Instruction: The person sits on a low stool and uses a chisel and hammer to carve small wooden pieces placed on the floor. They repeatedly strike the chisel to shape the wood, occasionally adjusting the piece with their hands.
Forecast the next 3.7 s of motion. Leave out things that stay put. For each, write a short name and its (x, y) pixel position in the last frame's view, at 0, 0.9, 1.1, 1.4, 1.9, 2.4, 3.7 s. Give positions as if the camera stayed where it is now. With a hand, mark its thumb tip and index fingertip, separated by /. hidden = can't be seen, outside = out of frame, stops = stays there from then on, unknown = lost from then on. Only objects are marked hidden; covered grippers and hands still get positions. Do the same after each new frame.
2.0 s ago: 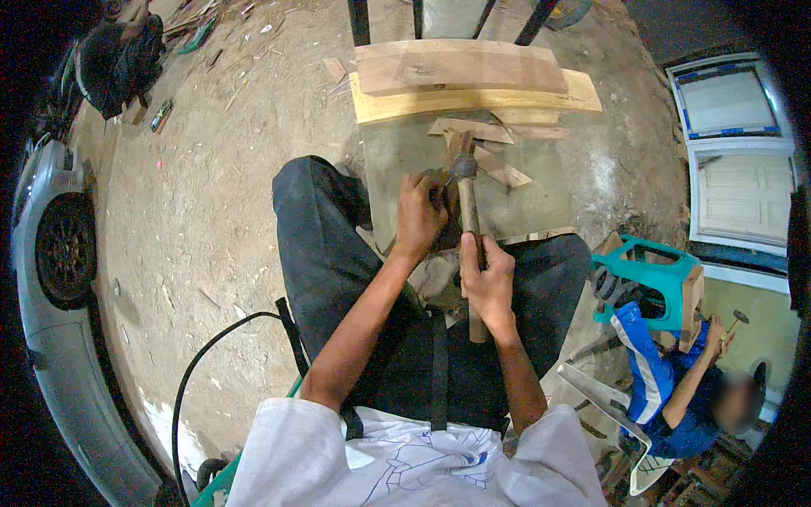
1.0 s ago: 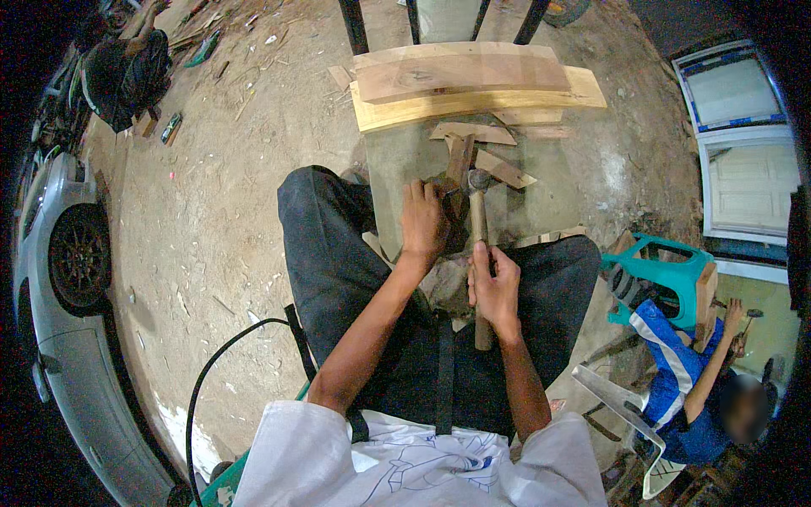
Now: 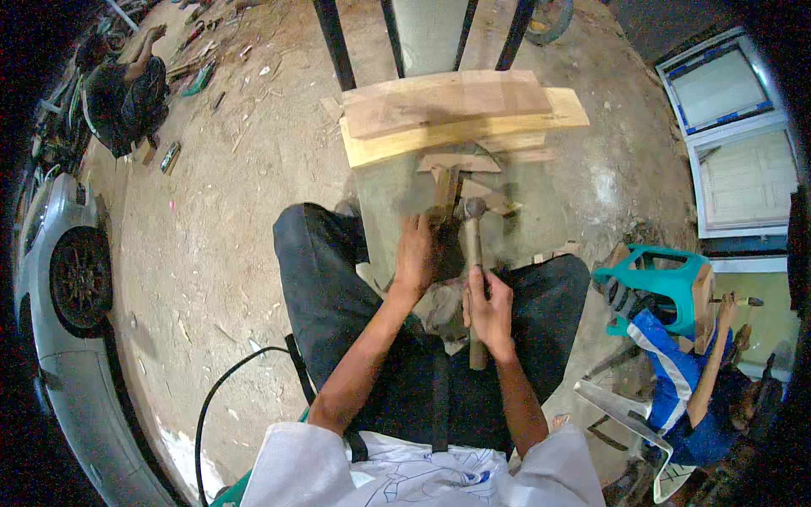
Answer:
wooden-handled hammer: (475, 256) (472, 253) (471, 253) (467, 259) (465, 261) (472, 257) (489, 245)
left hand: (431, 235)/(430, 215) (426, 239)/(423, 220) (432, 236)/(429, 221) (432, 231)/(427, 223) (433, 228)/(423, 226) (432, 230)/(418, 228) (445, 230)/(433, 225)
right hand: (472, 269)/(468, 289) (469, 267)/(463, 288) (468, 267)/(463, 290) (465, 272)/(463, 295) (463, 275)/(461, 295) (472, 268)/(467, 289) (486, 255)/(485, 268)

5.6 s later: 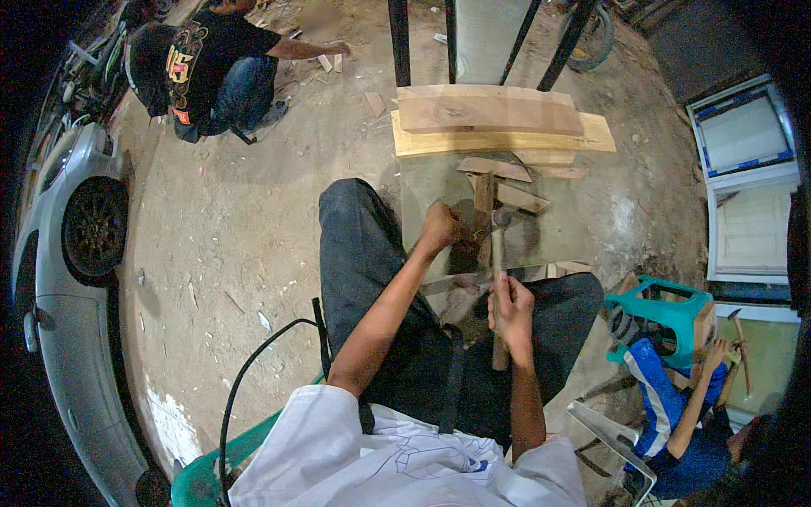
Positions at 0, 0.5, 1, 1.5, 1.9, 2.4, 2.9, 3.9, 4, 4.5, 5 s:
wooden-handled hammer: (498, 264) (510, 262) (498, 256) (506, 261) (510, 263) (511, 262) (512, 264) (509, 258) (511, 261) (504, 259) (515, 258)
dark brown wooden strip: (483, 205) (490, 206) (480, 198) (495, 204) stops
left hand: (467, 228)/(454, 226) (474, 234)/(465, 231) (468, 216)/(457, 210) (479, 230)/(471, 217) (487, 232)/(484, 212) (488, 234)/(487, 212) (488, 224)/(483, 210) (485, 228)/(481, 214) stops

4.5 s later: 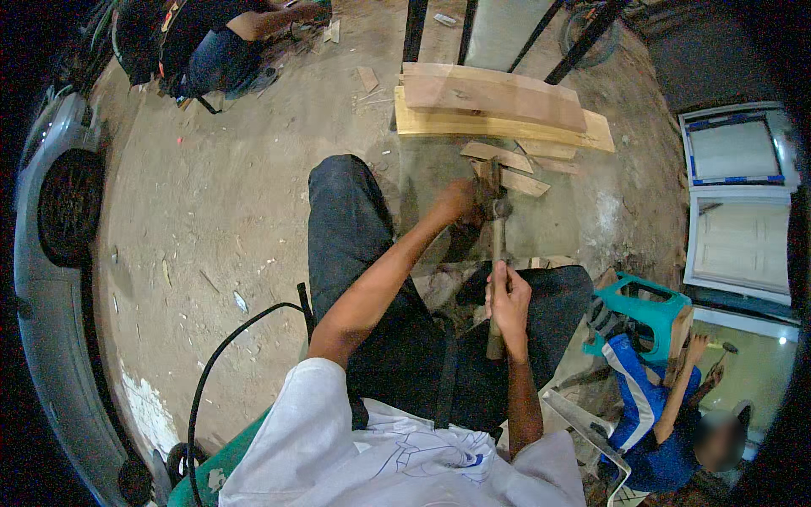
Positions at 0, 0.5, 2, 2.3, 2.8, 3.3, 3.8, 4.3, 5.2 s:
wooden-handled hammer: (498, 252) (510, 252) (523, 257) (521, 255) (515, 253) (517, 252) (527, 258) stops
dark brown wooden strip: (488, 186) (488, 189) (482, 186) (479, 188) (480, 197) (486, 199) (492, 217) stops
thin metal nail: hidden hidden hidden hidden hidden hidden (486, 200) (487, 207) (497, 222)
left hand: (473, 219)/(471, 201) (475, 220)/(470, 205) (488, 198)/(489, 194) (464, 196)/(468, 187) (448, 207)/(461, 197) (469, 210)/(479, 200) (486, 202)/(488, 197) (488, 215)/(496, 205) (490, 214)/(491, 206)
right hand: (500, 265)/(490, 283) (508, 265)/(495, 287) (515, 262)/(506, 278) (512, 261)/(503, 277) (504, 260)/(498, 275) (505, 261)/(498, 278) (520, 261)/(507, 280) stops

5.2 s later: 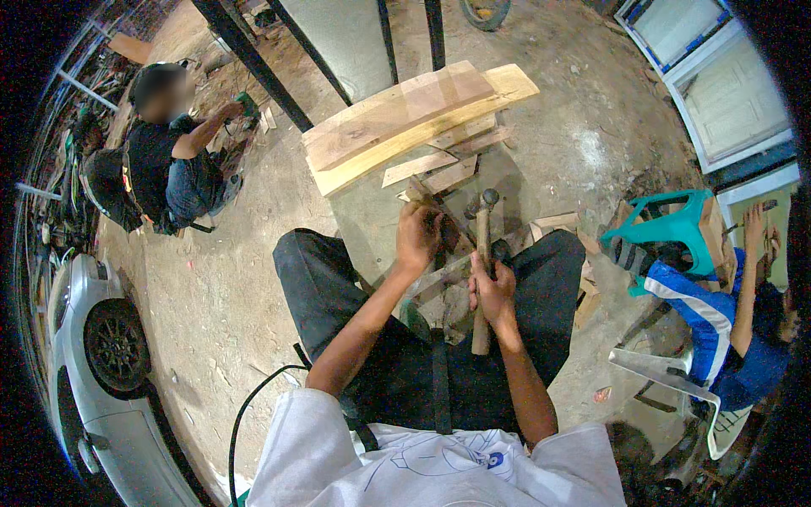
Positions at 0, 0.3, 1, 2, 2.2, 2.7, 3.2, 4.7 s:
wooden-handled hammer: (484, 246) (486, 242) (501, 248) (506, 246) (504, 246) (498, 245) (500, 243) (474, 245)
left hand: (437, 220)/(435, 212) (449, 227)/(448, 224) (480, 252)/(481, 252) (447, 227)/(447, 209) (448, 229)/(443, 211) (436, 232)/(434, 218) (440, 221)/(434, 215) (445, 212)/(423, 217)
right hand: (473, 254)/(473, 273) (472, 255)/(474, 271) (481, 260)/(487, 257) (489, 255)/(492, 265) (488, 255)/(491, 264) (480, 261)/(484, 268) (483, 263)/(488, 272) (474, 255)/(474, 271)

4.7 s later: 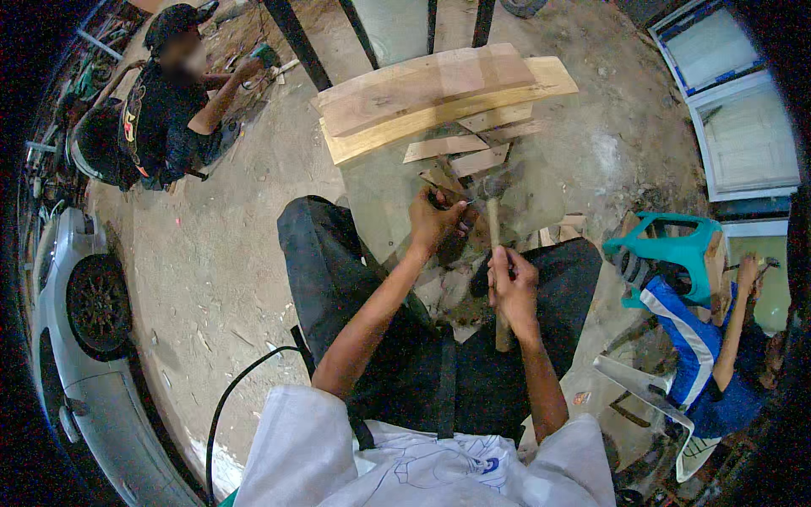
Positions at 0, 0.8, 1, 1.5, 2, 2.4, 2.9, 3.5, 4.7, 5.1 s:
left hand: (466, 197)/(442, 198) (461, 197)/(444, 201) (460, 198)/(445, 202) (443, 198)/(437, 200) (445, 217)/(444, 200) (453, 214)/(445, 201) (452, 212)/(447, 206) (452, 208)/(448, 202) stops

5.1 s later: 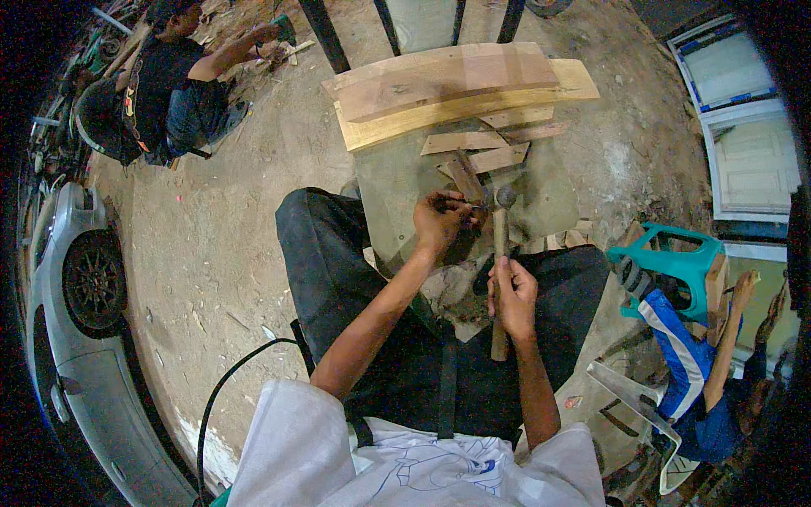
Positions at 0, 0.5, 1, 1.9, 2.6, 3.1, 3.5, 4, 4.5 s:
wooden-handled hammer: (501, 245) (504, 247) (500, 247) (507, 246) (508, 246) (523, 245) (508, 241) stops
right hand: (498, 260)/(492, 277) (504, 262)/(493, 277) (495, 262)/(490, 278) (505, 259)/(494, 280) (501, 259)/(495, 276) (510, 257)/(506, 274) (504, 256)/(499, 272) (518, 252)/(504, 269) (508, 254)/(498, 270)

